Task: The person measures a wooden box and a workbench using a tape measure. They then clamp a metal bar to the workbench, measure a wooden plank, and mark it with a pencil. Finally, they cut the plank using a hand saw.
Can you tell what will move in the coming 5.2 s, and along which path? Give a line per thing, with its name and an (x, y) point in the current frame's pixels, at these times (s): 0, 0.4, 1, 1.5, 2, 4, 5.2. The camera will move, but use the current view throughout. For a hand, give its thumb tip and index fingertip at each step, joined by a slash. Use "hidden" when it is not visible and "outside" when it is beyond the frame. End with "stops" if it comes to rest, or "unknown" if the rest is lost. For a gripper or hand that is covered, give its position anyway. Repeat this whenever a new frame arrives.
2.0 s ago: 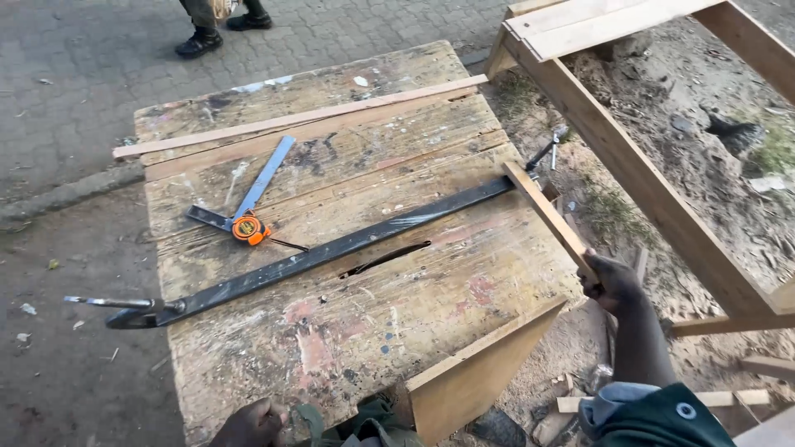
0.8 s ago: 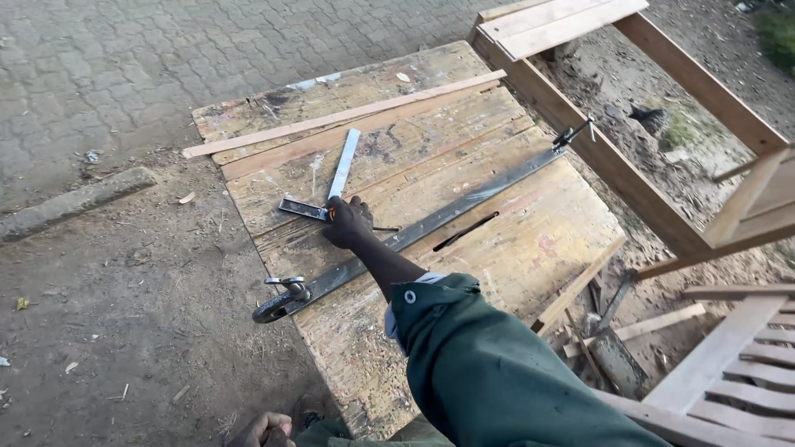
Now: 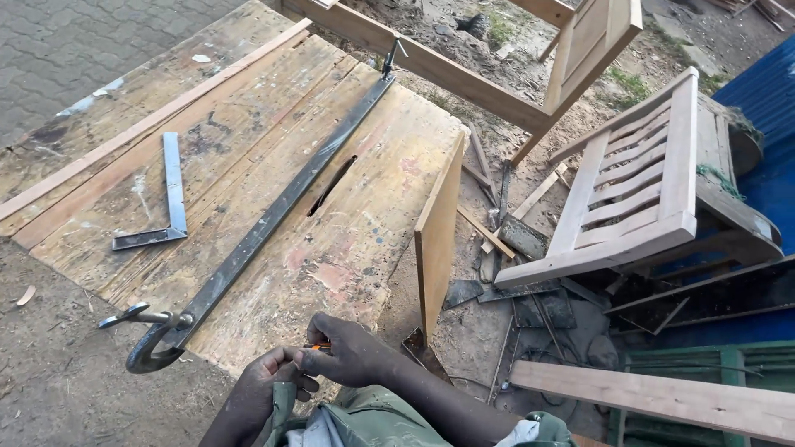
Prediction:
orange tape measure: (319, 348) (340, 346) (389, 340) (423, 331) (412, 339) hidden outside
left hand: (302, 357)/(307, 363) (328, 359)/(325, 359) (298, 366)/(291, 370) (185, 389)/(192, 388) (251, 340)/(273, 353) (172, 347)/(169, 337) outside
right hand: (296, 356)/(317, 347) (333, 348)/(345, 342) (397, 349)/(387, 347) (419, 331)/(429, 332) (405, 337)/(413, 340) unknown

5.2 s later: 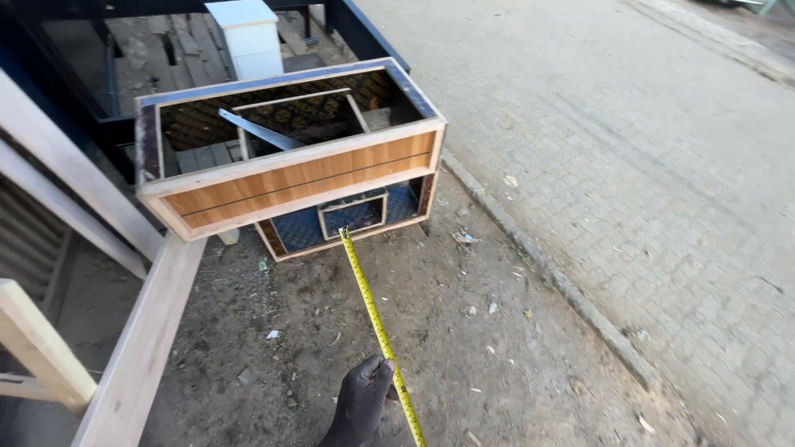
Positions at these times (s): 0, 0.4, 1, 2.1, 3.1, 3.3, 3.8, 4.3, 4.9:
orange tape measure: (417, 436) (410, 281) (405, 163) (379, 140) (379, 132) (379, 135) stops
left hand: (392, 364)/(390, 385) (361, 255)/(365, 273) (348, 135)/(350, 149) (351, 124)/(359, 118) (359, 122)/(364, 116) (360, 127)/(365, 120) stops

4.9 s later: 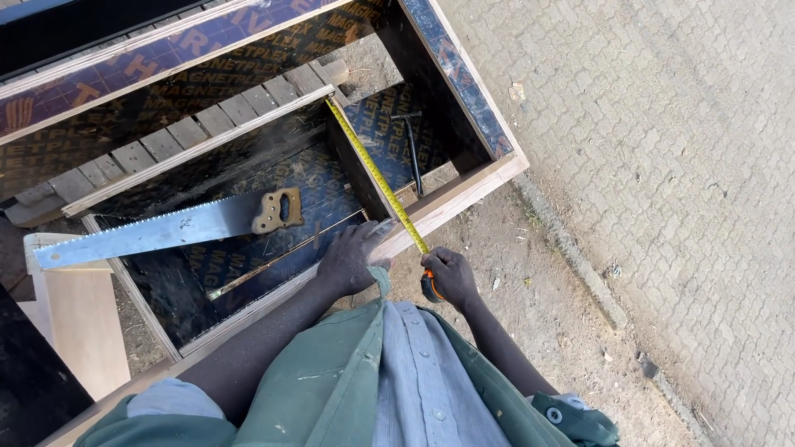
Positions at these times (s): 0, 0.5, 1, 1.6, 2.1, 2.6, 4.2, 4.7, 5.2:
orange tape measure: (430, 284) (429, 284) (429, 285) (430, 285) (430, 286) (431, 286) outside outside outside
right hand: (425, 256)/(423, 267) (425, 255)/(423, 266) (425, 257)/(423, 268) (425, 258)/(423, 268) (425, 257)/(424, 267) (426, 258)/(424, 268) outside outside outside

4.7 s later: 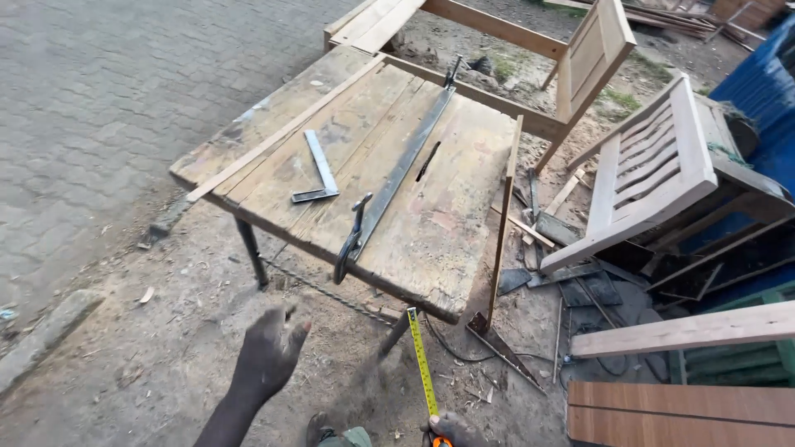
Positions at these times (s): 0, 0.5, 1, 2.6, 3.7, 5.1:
orange tape measure: (441, 441) (492, 307) (472, 255) hidden hidden (464, 174)
large grey C-clamp: (350, 243) (350, 243) (364, 240) (297, 223) (427, 236) hidden
left hand: (310, 323)/(298, 302) (364, 208)/(390, 203) (380, 193)/(387, 207) (324, 168)/(334, 178) (340, 192)/(327, 179) (453, 41)/(454, 46)
right hand: (433, 414)/(424, 423) (484, 284)/(478, 291) (466, 235)/(461, 241) (361, 200)/(356, 204) (465, 212)/(462, 226) (452, 169)/(469, 169)

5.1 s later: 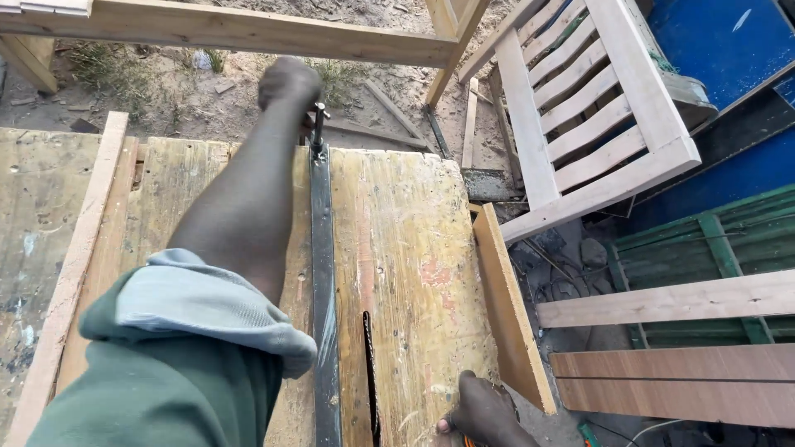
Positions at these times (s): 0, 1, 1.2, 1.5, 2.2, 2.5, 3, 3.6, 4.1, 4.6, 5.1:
orange tape measure: (471, 441) (473, 439) (475, 439) (467, 435) (472, 437) (477, 435) outside outside outside outside outside
small blue C-clamp: (317, 130) (318, 126) (323, 115) (315, 111) (277, 101) (386, 258) outside outside stops
long dark metal bar: (324, 323) (324, 323) (324, 323) (324, 323) (324, 323) (324, 323) (322, 315) (254, 424) outside outside outside
left hand: (292, 79)/(302, 94) (330, 128)/(329, 123) (326, 124)/(318, 123) (307, 115)/(322, 120) (260, 86)/(259, 86) (340, 254)/(325, 255) outside outside outside outside outside
right hand: (439, 427)/(464, 397) (434, 428)/(461, 395) (435, 424)/(463, 393) (436, 425)/(463, 392) (435, 423)/(461, 390) (432, 430)/(459, 400) outside outside outside outside outside

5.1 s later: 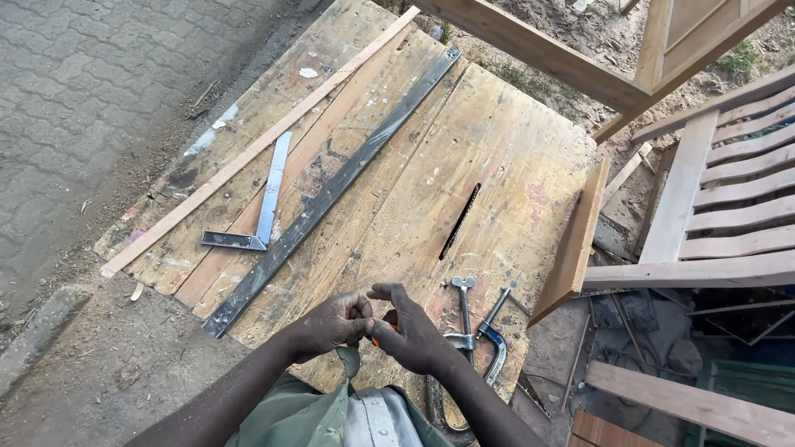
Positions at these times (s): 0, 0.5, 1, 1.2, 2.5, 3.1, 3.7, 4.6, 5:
orange tape measure: (378, 339) (516, 355) (512, 322) (500, 287) (466, 260) (489, 255) (488, 256) (477, 254) (477, 250)
long dark metal bar: (339, 184) (339, 184) (357, 171) (361, 173) (338, 153) (339, 152) (334, 158) (335, 176) (333, 176)
left hand: (377, 323)/(366, 324) (242, 217)/(236, 223) (276, 291)/(246, 281) (282, 299)/(253, 289) (334, 198)/(342, 194) (341, 176)/(343, 173) (240, 293)/(207, 286) (249, 319)/(225, 306) (221, 315)/(210, 327)
right hand: (366, 321)/(371, 292) (492, 337)/(497, 350) (501, 301)/(499, 305) (490, 267)/(488, 269) (454, 240)/(453, 243) (478, 240)/(476, 240) (479, 235)/(475, 237) (468, 233)/(463, 234) (468, 230)/(463, 231)

